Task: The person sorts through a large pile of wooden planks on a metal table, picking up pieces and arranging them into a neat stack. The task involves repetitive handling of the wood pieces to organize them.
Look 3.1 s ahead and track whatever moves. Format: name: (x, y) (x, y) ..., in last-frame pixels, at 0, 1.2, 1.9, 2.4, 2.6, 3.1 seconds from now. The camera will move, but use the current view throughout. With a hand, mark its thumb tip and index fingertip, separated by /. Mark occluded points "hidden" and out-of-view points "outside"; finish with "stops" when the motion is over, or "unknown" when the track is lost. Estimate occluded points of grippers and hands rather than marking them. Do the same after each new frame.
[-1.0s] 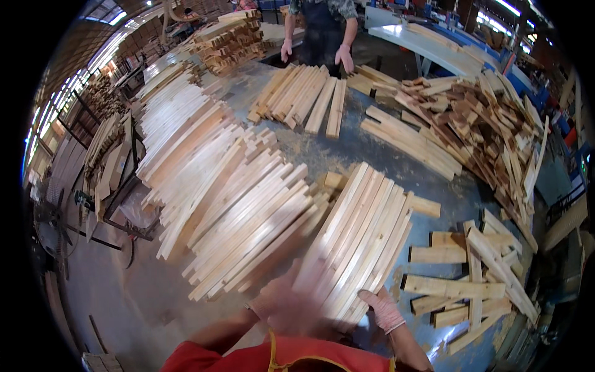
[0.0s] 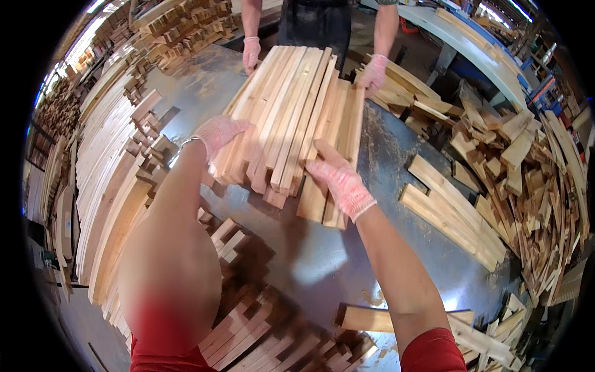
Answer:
bundle of long pale wooden strips: (274, 342) (274, 342) outside outside outside outside
flat wooden plank: (400, 321) (441, 326) hidden hidden hidden hidden
flat pale wooden plank: hidden (491, 330) outside hidden hidden hidden
left hand: (248, 125)/(235, 128) (397, 355)/(394, 336) outside outside outside outside
right hand: (310, 166)/(316, 150) (488, 361)/(505, 344) outside outside outside outside

